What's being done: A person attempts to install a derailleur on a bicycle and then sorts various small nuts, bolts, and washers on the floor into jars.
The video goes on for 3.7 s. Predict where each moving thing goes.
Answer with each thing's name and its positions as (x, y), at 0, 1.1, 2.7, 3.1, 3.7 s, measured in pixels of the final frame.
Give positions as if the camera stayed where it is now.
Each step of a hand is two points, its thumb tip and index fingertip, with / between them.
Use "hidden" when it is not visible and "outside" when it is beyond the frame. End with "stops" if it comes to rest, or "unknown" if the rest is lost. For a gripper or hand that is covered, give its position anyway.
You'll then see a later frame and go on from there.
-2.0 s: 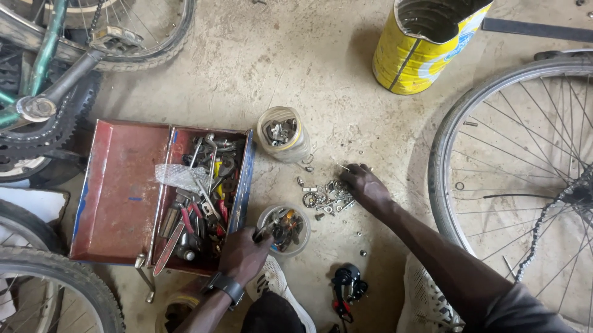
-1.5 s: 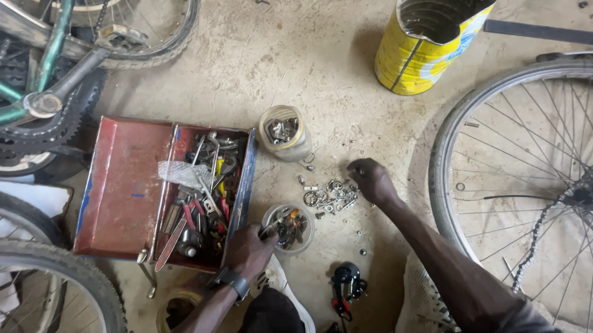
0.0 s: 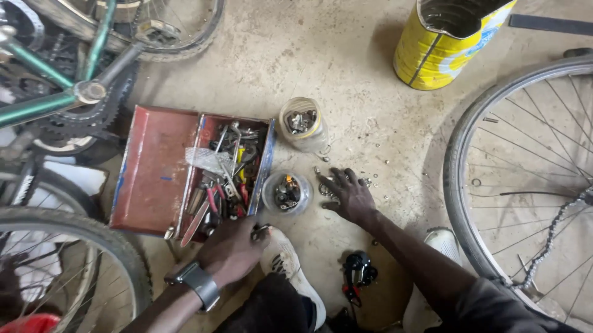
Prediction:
small bunch of metal bolts: (260, 231) (258, 213) (260, 216) (262, 219) (257, 219)
pile of small nuts, bolts and washers: (332, 189) (346, 200) stops
left hand: (267, 239)/(263, 236) (268, 219)/(254, 215) (269, 216)/(260, 202) (271, 220)/(258, 217) (267, 222)/(257, 201)
right hand: (323, 207)/(323, 178) (280, 206)/(275, 194) (372, 147)/(381, 157) (362, 155)/(352, 137) (370, 180)/(366, 173)

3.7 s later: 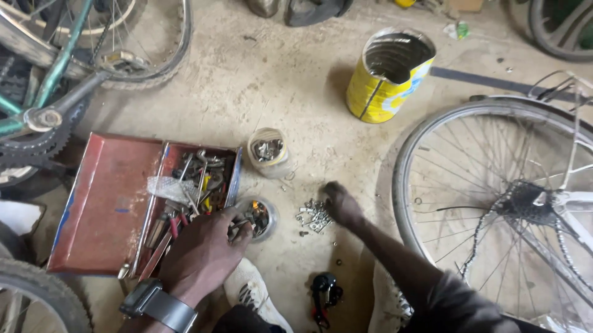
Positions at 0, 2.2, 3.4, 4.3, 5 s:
left hand: (247, 229)/(237, 212) (248, 224)/(238, 229) stops
right hand: (333, 196)/(329, 191) (321, 215)/(316, 211) (306, 228)/(298, 218) (316, 215)/(311, 209) (285, 217)/(279, 206)

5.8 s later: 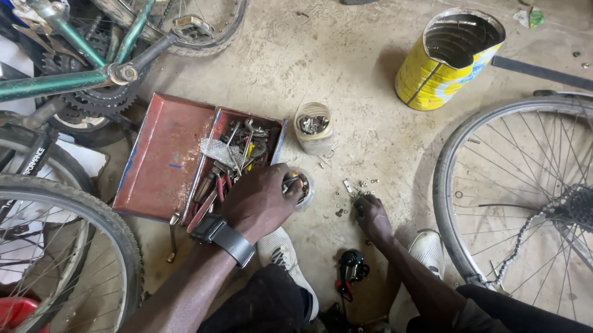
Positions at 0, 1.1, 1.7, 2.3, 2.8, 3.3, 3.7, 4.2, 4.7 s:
small bunch of metal bolts: (289, 184) (297, 190) (293, 189) (323, 221) (339, 209) (340, 208) (333, 209) (342, 209) (345, 211)
left hand: (301, 184)/(288, 189) (301, 192)/(290, 194) (297, 192)/(288, 194) (311, 232)/(316, 224) (339, 217)/(336, 207) (345, 208)/(341, 202) (342, 209)/(338, 199) (341, 214)/(340, 203) (347, 209)/(346, 205)
right hand: (355, 211)/(354, 206) (357, 195)/(356, 184) (359, 195)/(358, 189) (355, 180)/(345, 168) (373, 227)/(369, 209) (371, 209)/(373, 201) (366, 197)/(366, 187) (377, 191)/(380, 191) (373, 203)/(365, 197)

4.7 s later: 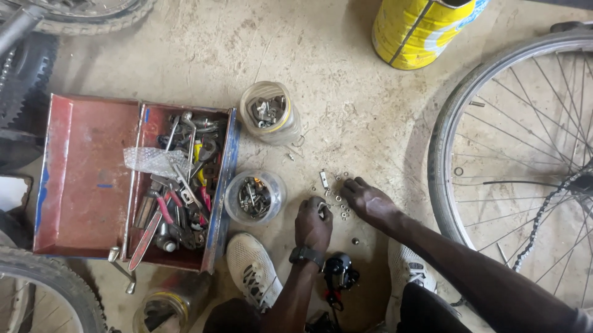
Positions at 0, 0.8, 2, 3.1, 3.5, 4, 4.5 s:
small bunch of metal bolts: (322, 210) hidden hidden hidden (322, 185) (335, 196) (326, 191)
small flat metal bracket: (324, 179) (229, 208) hidden hidden hidden hidden hidden
left hand: (325, 207)/(323, 204) (240, 217)/(238, 204) (315, 180)/(307, 167) (313, 191)/(312, 182) (317, 189)/(315, 185) (334, 198)/(331, 193) (324, 194)/(321, 190)
right hand: (356, 194)/(346, 188) (289, 183)/(282, 171) (343, 174)/(346, 170) (375, 182)/(369, 179) (358, 198)/(357, 190) (355, 195)/(356, 189) (364, 194)/(362, 186)

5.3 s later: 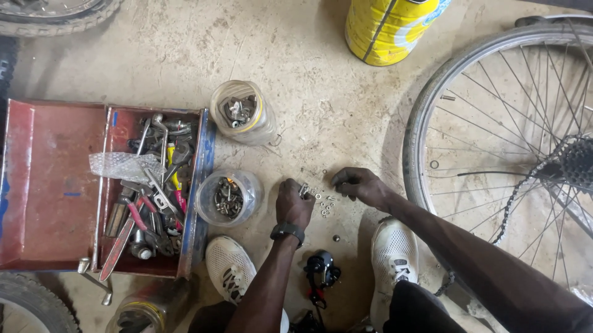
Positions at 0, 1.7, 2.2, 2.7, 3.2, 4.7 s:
small bunch of metal bolts: (305, 191) (304, 205) (305, 207) (290, 207) hidden (307, 209)
pile of small nuts, bolts and washers: (324, 203) (310, 196) stops
left hand: (306, 196)/(299, 191) (305, 218)/(304, 200) (305, 212)/(303, 208) (294, 209)/(294, 200) (300, 212)/(301, 207) (308, 214)/(306, 210)
right hand: (340, 192)/(334, 185) (329, 208)/(333, 203) (330, 202)/(332, 193) (326, 210)/(323, 203) (331, 212)/(331, 203) (331, 214)/(329, 206)

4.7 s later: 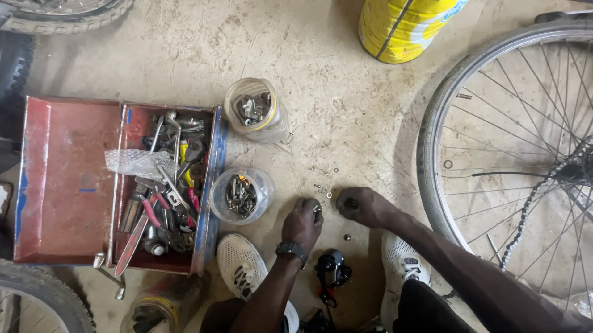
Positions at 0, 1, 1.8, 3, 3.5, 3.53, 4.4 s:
small bunch of metal bolts: (317, 209) hidden (325, 204) (313, 208) (315, 206) (316, 206) (301, 200)
pile of small nuts, bolts and washers: (329, 194) (329, 194) (329, 194) (329, 194) (333, 184) (336, 184) hidden
left hand: (318, 214)/(316, 210) (320, 214)/(320, 211) (325, 210)/(325, 205) (308, 220)/(316, 213) (319, 210)/(317, 203) (318, 210)/(317, 203) (305, 203)/(303, 199)
right hand: (342, 215)/(339, 207) (376, 249)/(384, 245) (380, 241)/(381, 237) (341, 197)/(337, 191) (335, 194)/(334, 187) (335, 192)/(331, 185) (329, 188)/(327, 180)

